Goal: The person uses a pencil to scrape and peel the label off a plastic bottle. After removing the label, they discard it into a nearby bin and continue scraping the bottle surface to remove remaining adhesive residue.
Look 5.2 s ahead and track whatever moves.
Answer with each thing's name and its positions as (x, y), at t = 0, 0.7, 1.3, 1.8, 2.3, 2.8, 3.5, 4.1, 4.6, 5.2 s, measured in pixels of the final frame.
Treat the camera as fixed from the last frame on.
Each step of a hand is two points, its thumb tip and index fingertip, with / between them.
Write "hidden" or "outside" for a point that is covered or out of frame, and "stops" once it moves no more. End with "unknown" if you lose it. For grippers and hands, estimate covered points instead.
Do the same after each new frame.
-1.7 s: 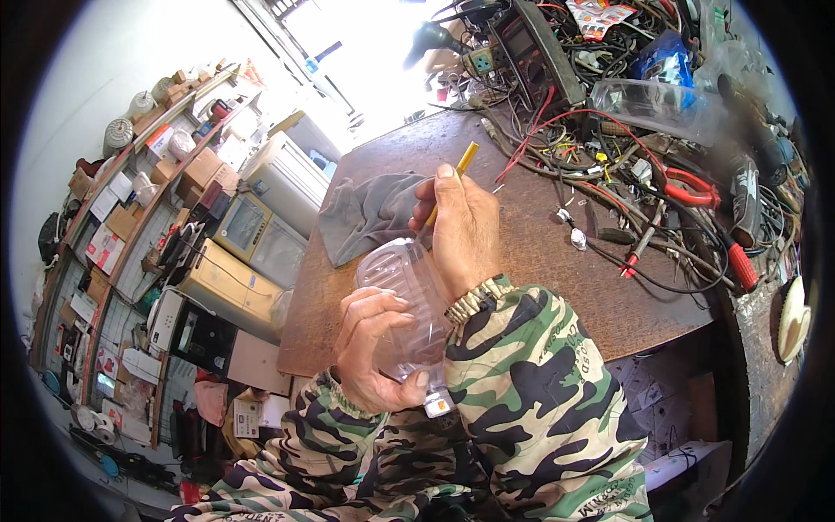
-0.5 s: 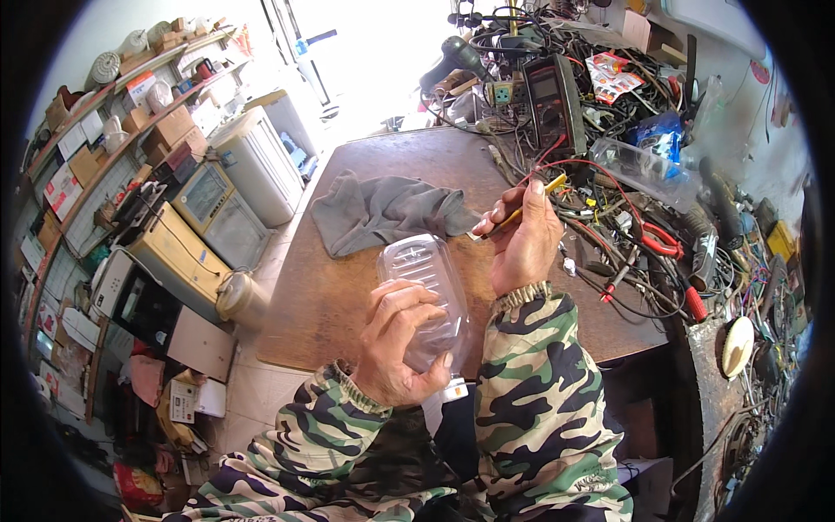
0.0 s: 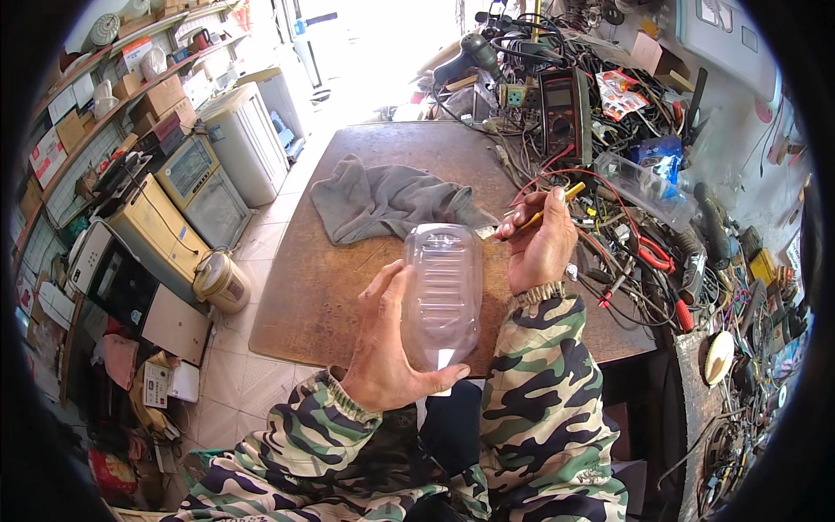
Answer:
clear plastic bottle: (441, 300) (464, 301) (465, 316) (480, 311) (462, 314) (463, 315) (467, 321) (470, 321) (458, 324) (454, 324)
yellow pencil-like craft knife: (536, 218) (574, 216) (502, 264) (569, 213) (567, 225) (514, 229) (508, 231) (511, 232) (498, 232) (562, 224)
left hand: (455, 360)/(409, 269) (435, 323)/(418, 265) (484, 247)/(474, 244) (473, 236)/(468, 247) (465, 268)/(456, 236) (436, 266)/(444, 240) (433, 277)/(455, 257) (445, 272)/(459, 259) (449, 256)/(444, 255) (457, 259)/(446, 262)
right hand: (564, 187)/(533, 202) (600, 194)/(563, 200) (508, 243)/(477, 276) (592, 187)/(553, 202) (577, 201)/(544, 215) (496, 218)/(501, 239) (484, 226)/(494, 243) (487, 225)/(496, 242) (489, 224)/(493, 249) (563, 199)/(538, 206)

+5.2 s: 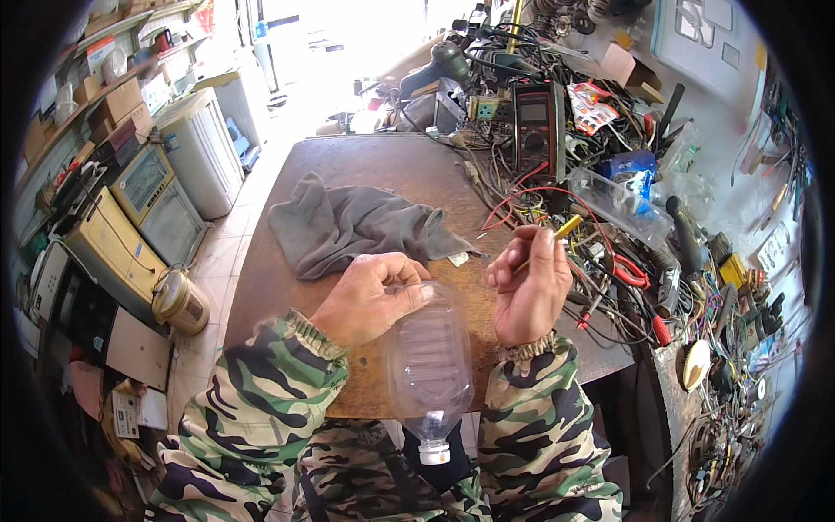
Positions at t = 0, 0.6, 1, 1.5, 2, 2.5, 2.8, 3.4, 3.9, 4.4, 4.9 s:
yellow pencil-like craft knife: (538, 254) (508, 244) (508, 242) (509, 243) (501, 252) (505, 262) (486, 259) (487, 276) (493, 260) (498, 251) (505, 252)
left hand: (428, 294)/(415, 296) (422, 294)/(408, 295) (421, 293)/(407, 296) (423, 291)/(412, 294) (434, 296)/(423, 293) (431, 290)/(418, 291) (428, 288)/(416, 288) (437, 283)/(414, 288) stops
right hand: (539, 228)/(513, 236) (523, 220)/(491, 238) (522, 219)/(487, 238) (517, 221)/(490, 245) (514, 226)/(487, 256) (512, 234)/(488, 274) (487, 238)/(459, 263) (492, 252)/(457, 267) (505, 230)/(480, 274) (507, 212)/(485, 265) (510, 213)/(489, 267)

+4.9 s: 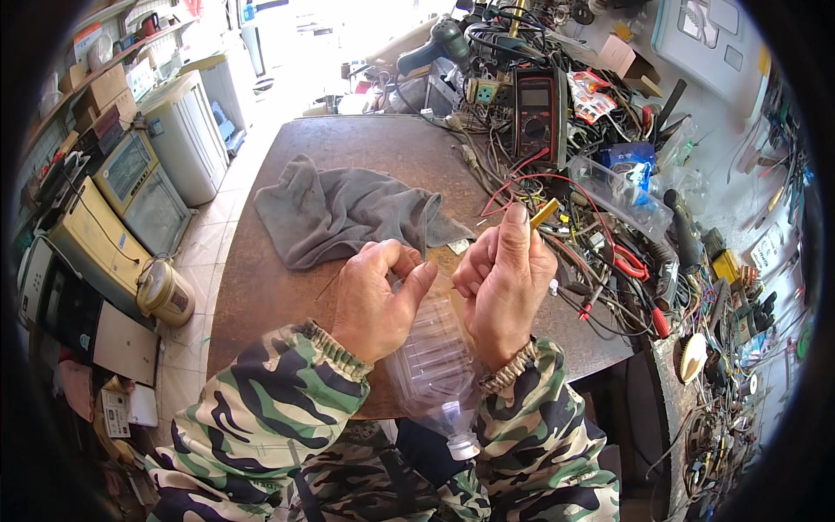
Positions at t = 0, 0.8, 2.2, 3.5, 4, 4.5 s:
yellow pencil-like craft knife: (514, 240) (505, 274) (493, 260) (494, 258) (496, 261) (518, 277)
right hand: (521, 198)/(497, 255) (520, 240)/(464, 263) (538, 215)/(479, 247) (537, 197)/(503, 265) (540, 198)/(502, 263) (553, 246)/(480, 276)

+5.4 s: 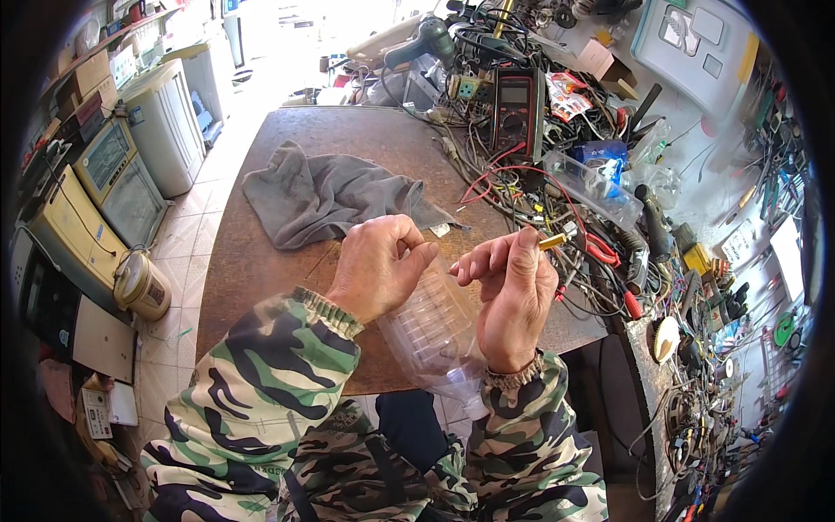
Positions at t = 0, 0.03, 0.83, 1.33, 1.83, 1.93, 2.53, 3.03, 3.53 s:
yellow pencil-like craft knife: (511, 256) (512, 256) (517, 266) (523, 272) (529, 282) (531, 284) (537, 304) (527, 298) (536, 288)
left hand: (433, 247)/(411, 251) (433, 247)/(411, 251) (431, 246)/(410, 253) (429, 246)/(409, 254) (429, 248)/(411, 254) (429, 245)/(411, 252) (417, 243)/(387, 252) (428, 269)/(382, 258) (427, 260)/(408, 254)
right hand: (538, 229)/(491, 269) (540, 229)/(492, 270) (544, 232)/(505, 275) (555, 235)/(514, 282) (569, 248)/(524, 292) (568, 253)/(523, 291) (540, 290)/(510, 294) (525, 282)/(499, 292) (536, 270)/(509, 284)

